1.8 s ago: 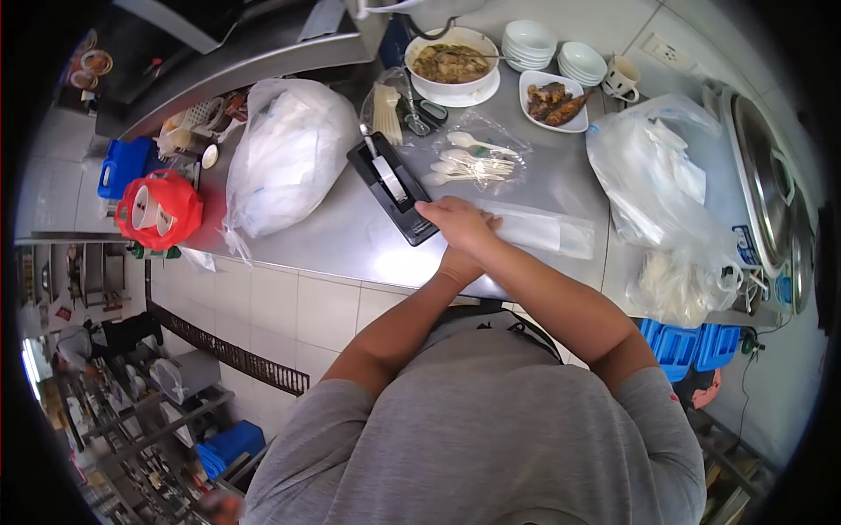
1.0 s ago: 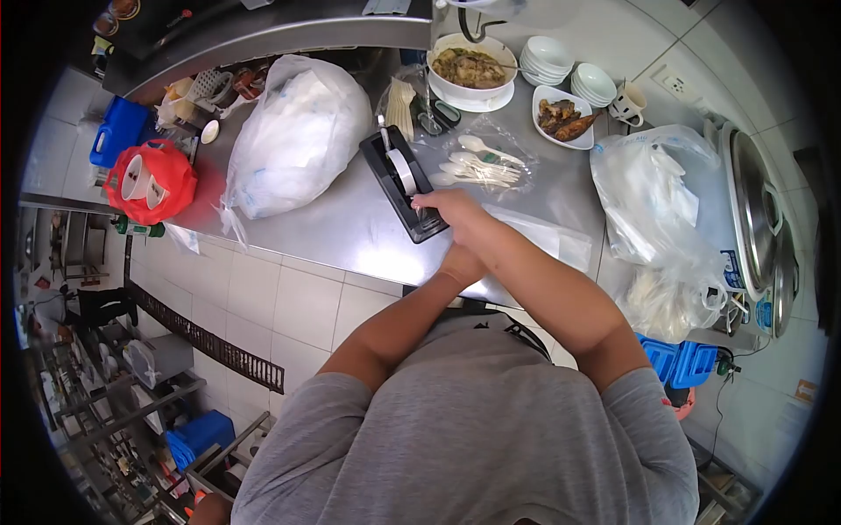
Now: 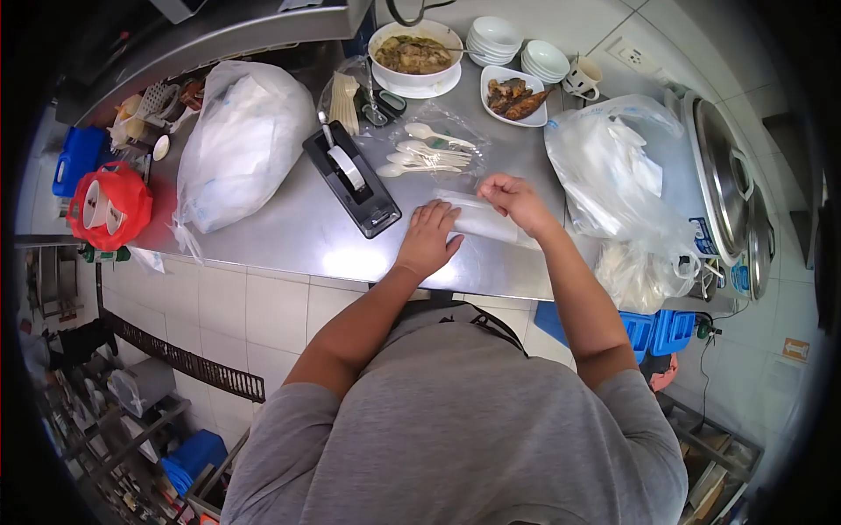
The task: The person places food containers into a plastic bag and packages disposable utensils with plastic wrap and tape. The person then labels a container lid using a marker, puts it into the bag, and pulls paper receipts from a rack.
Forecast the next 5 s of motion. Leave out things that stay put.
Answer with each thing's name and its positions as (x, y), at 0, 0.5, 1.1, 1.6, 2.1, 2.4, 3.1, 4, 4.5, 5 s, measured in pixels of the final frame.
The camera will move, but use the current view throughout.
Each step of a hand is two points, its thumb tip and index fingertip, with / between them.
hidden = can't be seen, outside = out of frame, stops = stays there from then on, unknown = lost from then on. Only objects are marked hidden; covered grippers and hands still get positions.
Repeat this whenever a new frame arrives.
plastic-wrapped packet of napkins and utensils: (486, 219) (492, 220) (482, 223) (516, 201) (585, 254) (575, 239) (391, 170) (290, 166) (350, 176) (474, 192)
left hand: (459, 238)/(457, 210) (461, 238)/(458, 206) (463, 238)/(457, 209) (477, 235)/(473, 235) (543, 257)/(564, 273) (557, 280)/(564, 255) (387, 197)/(385, 170) (270, 176)/(285, 158) (320, 173)/(357, 165) (451, 199)/(467, 186)
right hand: (481, 190)/(480, 197) (468, 204)/(472, 208) (486, 217)/(504, 218) (586, 257)/(583, 228) (563, 306)/(564, 296) (578, 303)/(573, 296) (471, 201)/(461, 201) (430, 217)/(430, 221) (349, 190)/(366, 187) (487, 198)/(515, 198)

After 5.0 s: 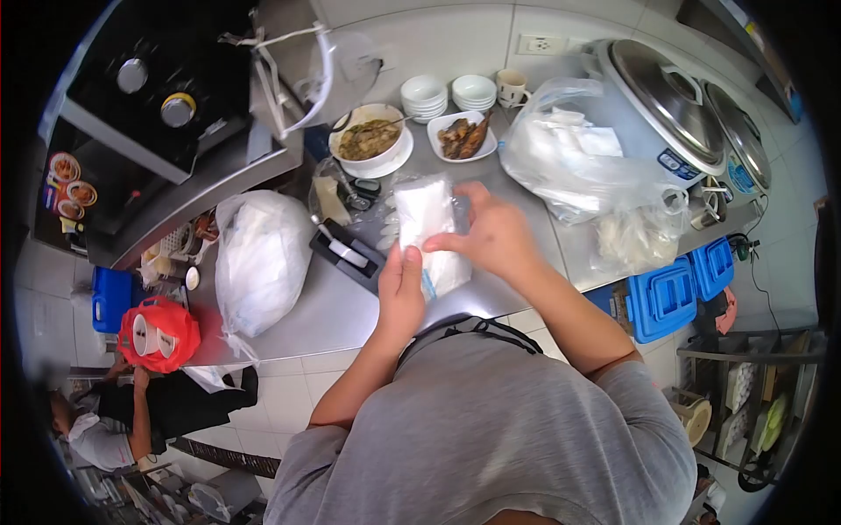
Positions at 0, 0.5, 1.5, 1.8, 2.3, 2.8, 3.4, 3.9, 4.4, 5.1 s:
plastic-wrapped packet of napkins and utensils: (430, 234) (604, 130) hidden hidden hidden hidden hidden hidden hidden hidden
left hand: (413, 246)/(427, 231) (517, 254)/(507, 228) (427, 398)/(431, 378) (466, 417)/(470, 398) (641, 380)/(641, 373) (579, 362)/(569, 354) (745, 281)/(742, 275) (781, 212)/(777, 214) unknown
right hand: (438, 234)/(463, 224) (616, 151)/(619, 132) (545, 353)/(555, 353) (549, 356)/(548, 360) (641, 419)/(639, 419) (644, 421)/(639, 423) (733, 325)/(729, 326) (748, 193)/(752, 190) (750, 206)/(752, 195) (758, 201)/(755, 196)

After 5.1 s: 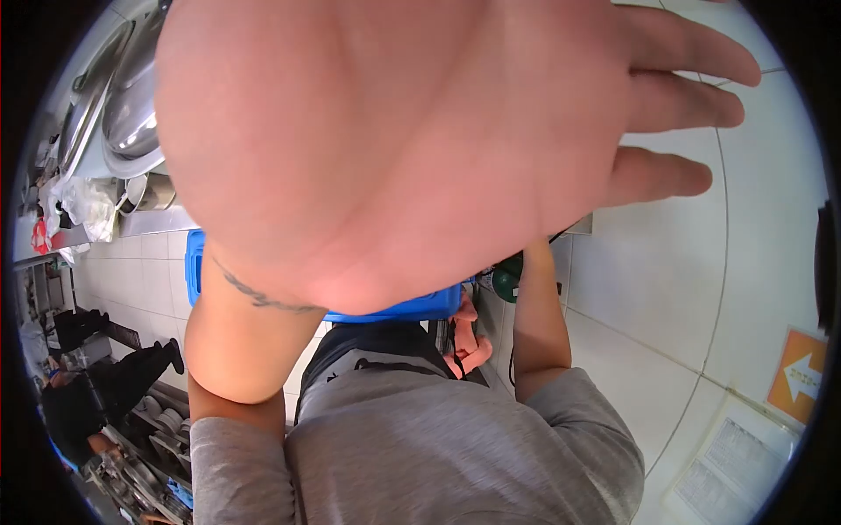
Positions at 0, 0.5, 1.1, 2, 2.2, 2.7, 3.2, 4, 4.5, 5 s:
right hand: (492, 182)/(513, 169) (463, 200)/(506, 178) (466, 204)/(509, 181) (477, 186)/(522, 171) (479, 184)/(521, 171) (507, 147)/(492, 134) (492, 178)/(532, 152) (220, 271)/(206, 253) (126, 320)/(115, 310) (70, 311)/(66, 309)

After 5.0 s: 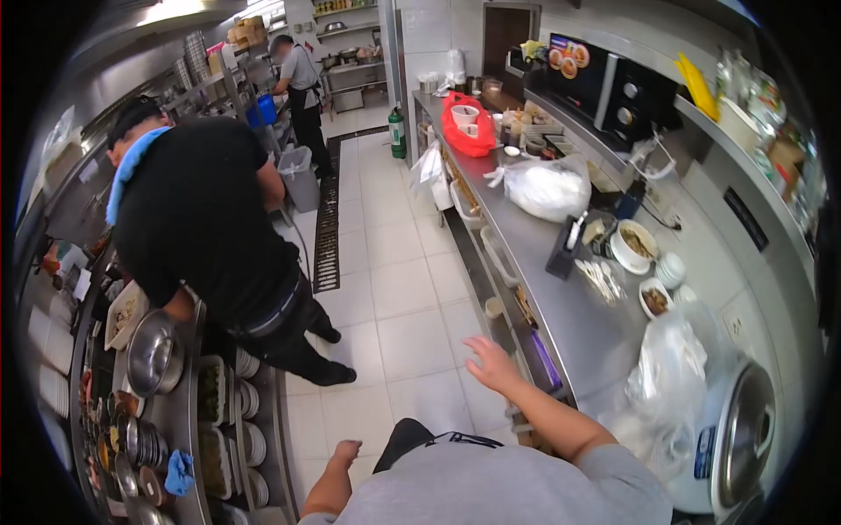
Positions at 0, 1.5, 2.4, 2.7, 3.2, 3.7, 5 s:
left hand: (363, 442)/(362, 450) (343, 180)/(339, 186) (418, 93)/(419, 99) (405, 50)/(410, 54) (415, 57)/(419, 57) (414, 57)/(416, 56) (404, 49)/(405, 52)
right hand: (470, 363)/(468, 343) (408, 149)/(410, 152) (430, 99)/(435, 100) (432, 82)/(439, 83) (436, 104)/(443, 103) stops

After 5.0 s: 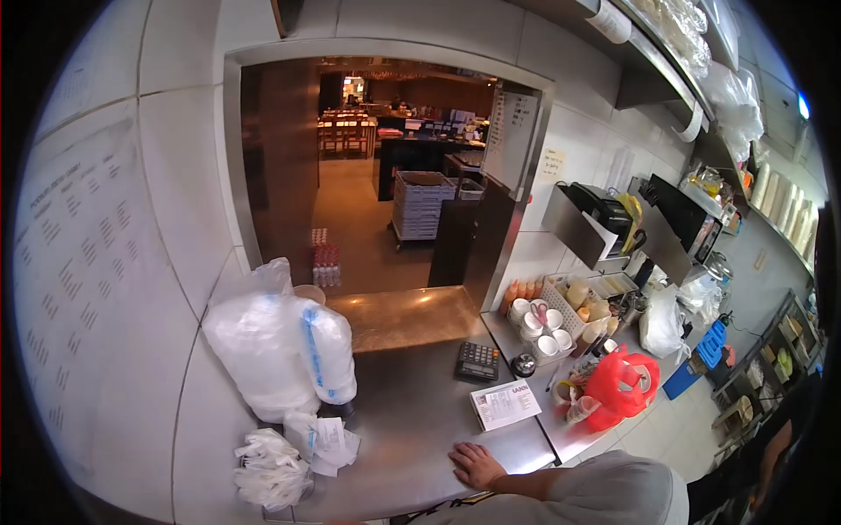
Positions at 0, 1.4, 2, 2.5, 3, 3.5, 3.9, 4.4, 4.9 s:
left hand: outside (421, 476)/(415, 462) (404, 464)/(398, 458) (405, 462)/(400, 460) (413, 465)/(405, 462) (369, 524)/(366, 518) outside unknown
right hand: (457, 471)/(453, 453) (458, 471)/(454, 452) (457, 473)/(450, 453) (458, 475)/(452, 454) (459, 470)/(454, 450) (457, 470)/(452, 453) (464, 471)/(457, 462) (464, 470)/(457, 463) outside

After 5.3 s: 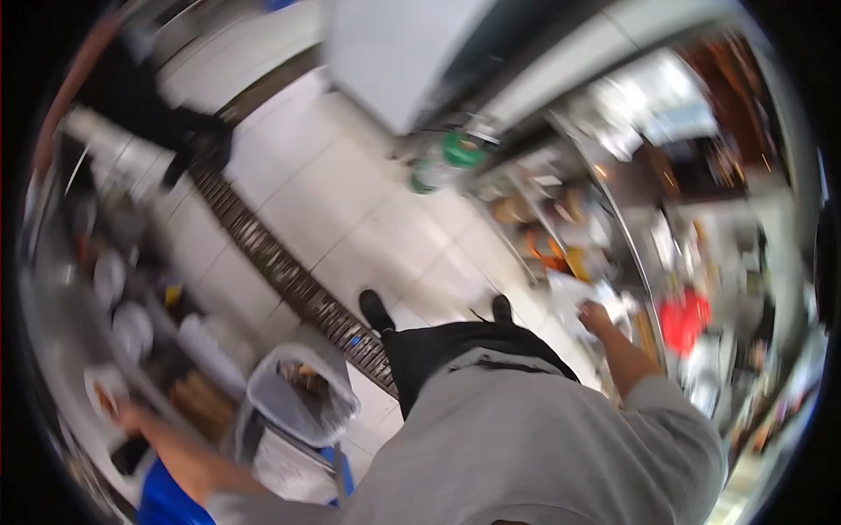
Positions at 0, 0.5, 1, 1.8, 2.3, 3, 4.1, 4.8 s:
white paper bowl of fried rolls: (106, 394) (406, 240) (631, 384) (680, 352) stops
left hand: (112, 385)/(107, 386) (393, 279)/(386, 279) (629, 387)/(633, 379) (664, 385)/(671, 377) (664, 370)/(668, 362) (664, 366)/(669, 361) (661, 366)/(665, 356) (691, 345)/(690, 335)
right hand: (579, 315)/(579, 307) (548, 383)/(548, 379) (494, 459)/(490, 462) (556, 438)/(552, 440) (651, 352)/(653, 349) (643, 351)/(642, 349) (632, 367)/(632, 364) (687, 360)/(690, 354)

